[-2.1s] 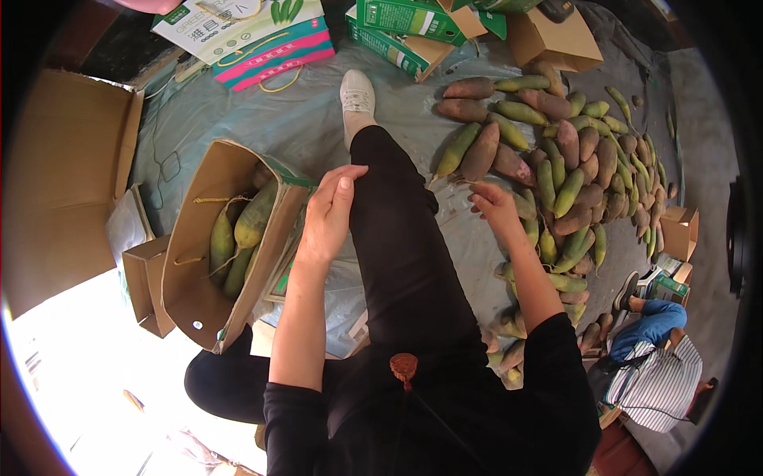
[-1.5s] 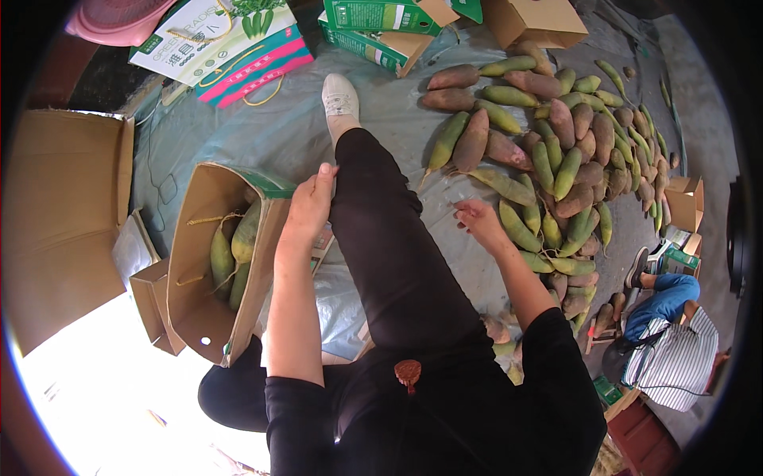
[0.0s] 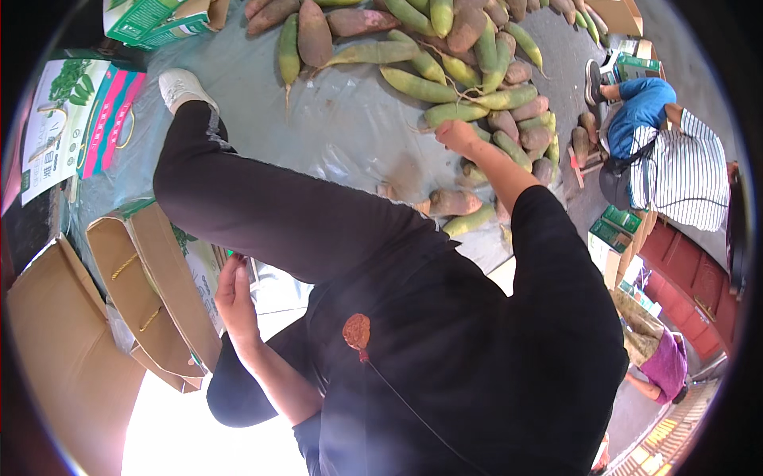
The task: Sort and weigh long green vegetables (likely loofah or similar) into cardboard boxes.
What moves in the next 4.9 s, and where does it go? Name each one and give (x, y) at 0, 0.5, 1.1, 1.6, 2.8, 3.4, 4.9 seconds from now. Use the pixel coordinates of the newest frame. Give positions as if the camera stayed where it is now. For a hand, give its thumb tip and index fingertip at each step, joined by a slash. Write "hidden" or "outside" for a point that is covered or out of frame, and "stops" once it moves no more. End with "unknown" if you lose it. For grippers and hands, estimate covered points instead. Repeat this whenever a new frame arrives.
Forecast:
cardboard box of green vegetables: (155, 292) (155, 292) (155, 292) (155, 292) (157, 298) (156, 284) (298, 381)
plump brown vegetable: (453, 202) (429, 205) (428, 173) (427, 146) hidden hidden hidden
left hand: (239, 269)/(236, 252) (232, 327)/(227, 312) (214, 357)/(202, 348) (206, 368)/(191, 364) (187, 361)/(193, 355) (176, 346)/(186, 344) (316, 403)/(317, 404)
right hand: (439, 142)/(437, 139) (442, 206)/(432, 193) (446, 193)/(442, 178) (428, 154)/(426, 125) (112, 214)/(109, 199) (115, 194)/(118, 192) (266, 402)/(255, 393)

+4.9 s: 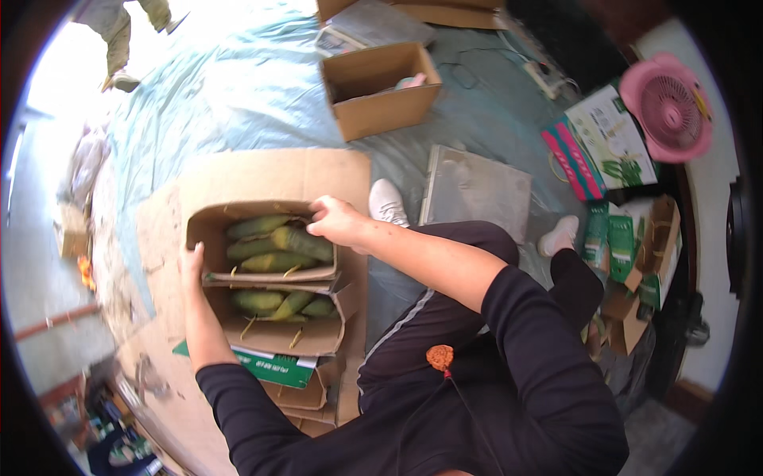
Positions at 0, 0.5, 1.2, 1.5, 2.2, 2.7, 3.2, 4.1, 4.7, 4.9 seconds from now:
green and white carton with yellow handles: (657, 250) (657, 250) (657, 250) (657, 250) (655, 251) (664, 253) (663, 261) (639, 244) (584, 228) (564, 219)
left hand: (200, 243)/(192, 240) (210, 215)/(200, 203) (339, 192)/(343, 173) (351, 187)/(356, 169) (358, 178)/(366, 161) (355, 178)/(364, 163) (379, 182)/(390, 165) (579, 274)/(618, 242) (500, 242)/(505, 237) (502, 243)/(506, 240)
right hand: (310, 228)/(311, 207) (512, 149)/(502, 140) (623, 283)/(624, 280) (632, 284)/(634, 282) (633, 270)/(634, 274) (654, 256)/(660, 268) (661, 290)/(658, 290) (691, 256)/(689, 248) (653, 247)/(651, 233) (625, 240)/(637, 223)

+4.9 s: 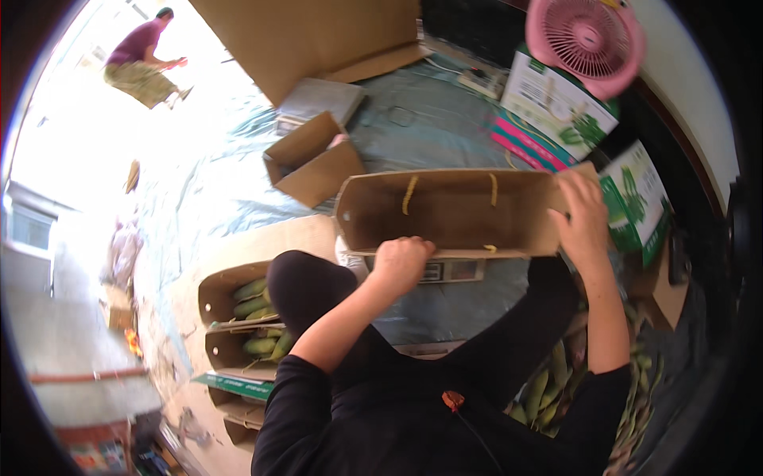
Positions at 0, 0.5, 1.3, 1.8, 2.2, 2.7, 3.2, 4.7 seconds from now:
green and white carton with yellow handles: (459, 214) (445, 217) (458, 211) (438, 213) (447, 212) (458, 214) (462, 214) (444, 215)
long pale green vegetable: (559, 356) (559, 356) (559, 356) (559, 356) (559, 356) (553, 352) (550, 377) hidden
left hand: (415, 258)/(424, 254) (416, 260)/(421, 256) (406, 244)/(412, 225) (393, 235)/(392, 219) (395, 239)/(396, 227) (403, 243)/(405, 236) (410, 251)/(411, 248) (404, 245)/(405, 235)
right hand: (558, 206)/(565, 179) (558, 213)/(560, 195) (524, 371)/(526, 369) (505, 409)/(507, 408) (550, 381)/(569, 373) (548, 371)/(557, 366) (535, 399)/(551, 395) (468, 212)/(464, 201)

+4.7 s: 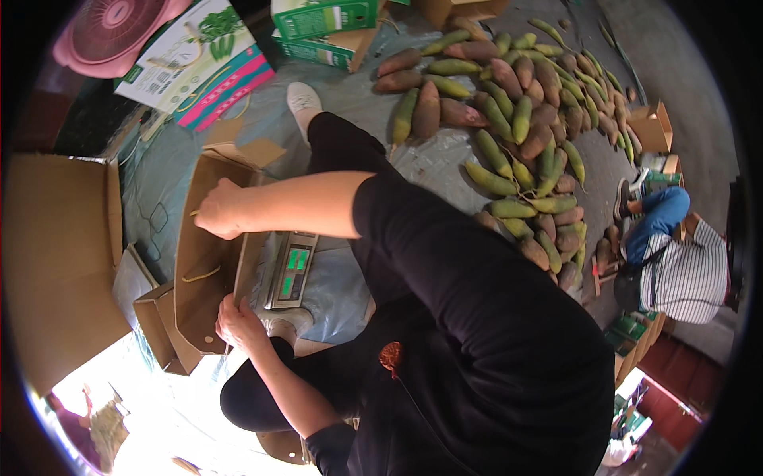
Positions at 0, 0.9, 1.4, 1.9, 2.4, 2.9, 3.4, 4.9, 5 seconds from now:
plump brown vegetable: (486, 221) (486, 221) (484, 228) (464, 163) (149, 226) (219, 312) hidden hidden hidden
left hand: (244, 300)/(235, 296) (230, 306)/(220, 302) (242, 305)/(232, 302) (246, 303)/(238, 297) (244, 302)/(244, 298) (256, 292)/(255, 289) (253, 288)/(251, 285) (234, 301)/(223, 298) (231, 304)/(220, 301)
right hand: (224, 229)/(215, 226) (484, 230)/(495, 221) (473, 234)/(493, 226) (462, 167)/(477, 139) (197, 219)/(148, 174) (252, 286)/(229, 278) (225, 282)/(207, 276) (472, 211)/(473, 205) (475, 203)/(475, 198)

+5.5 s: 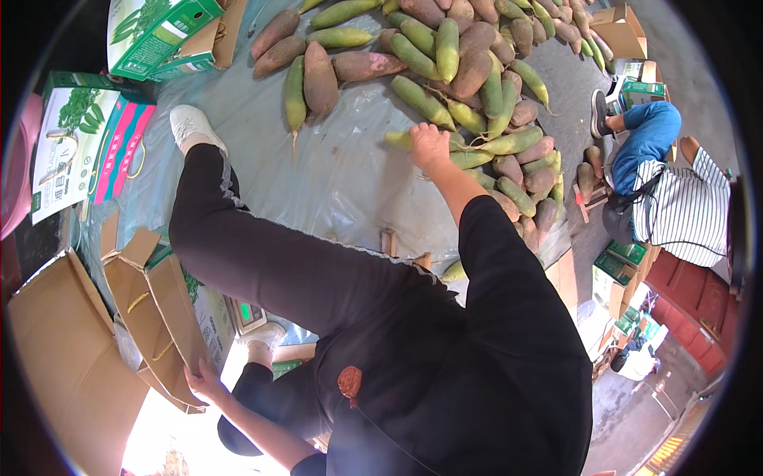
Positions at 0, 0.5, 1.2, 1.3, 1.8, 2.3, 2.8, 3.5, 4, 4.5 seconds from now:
curved green vegetable: (417, 140) (436, 148) (148, 119) (74, 198) hidden hidden hidden hidden hidden hidden
green vegetable with brownish end: (513, 142) (513, 142) (513, 142) (513, 142) (513, 142) (513, 142) (513, 142) (521, 143) (517, 142) (482, 124)
left hand: (200, 360)/(191, 358) (204, 359)/(194, 358) (211, 353)/(203, 351) (211, 353)/(203, 351) (210, 349)/(203, 346) (205, 354)/(195, 353) (198, 360)/(191, 360) (194, 356)/(183, 355) (195, 358)/(184, 356) (205, 357)/(195, 355)
right hand: (420, 147)/(415, 136) (418, 158)/(411, 154) (134, 96)/(132, 58) (47, 186)/(40, 151) (180, 302)/(165, 299) (163, 155)/(155, 130) (431, 210)/(435, 204) (480, 156)/(477, 150) (478, 136)/(480, 135) (514, 88)/(510, 89)

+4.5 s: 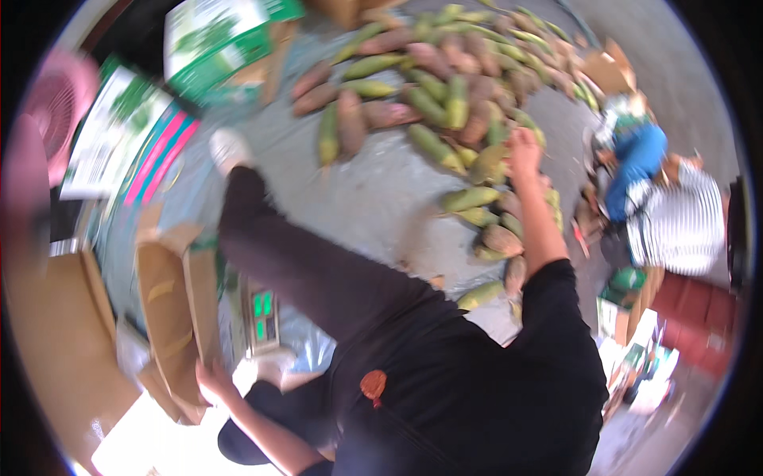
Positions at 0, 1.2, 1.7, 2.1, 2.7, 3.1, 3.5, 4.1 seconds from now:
green and white carton with yellow handles: (181, 319) (189, 333) (187, 315) (185, 323) (186, 313) (182, 315) (188, 303) (187, 319)
green vegetable with brownish end: (489, 164) hidden hidden hidden hidden hidden hidden (204, 300)
tapered green vegetable: (509, 151) (509, 151) (509, 151) (509, 151) (509, 151) (498, 167) (504, 139) (358, 76)
left hand: (215, 360)/(204, 357) (217, 355)/(206, 352) (209, 352)/(194, 348) (209, 355)/(199, 353) (207, 354)/(198, 350) (210, 356)/(200, 351) (222, 350)/(212, 346) (224, 346)/(215, 342)
right hand: (515, 131)/(512, 133) (144, 305)/(131, 281) (478, 172)/(478, 169) (475, 223)/(475, 222) (482, 177)/(482, 177) (482, 193)/(482, 194) (518, 164)/(512, 162) (408, 44)/(408, 48)

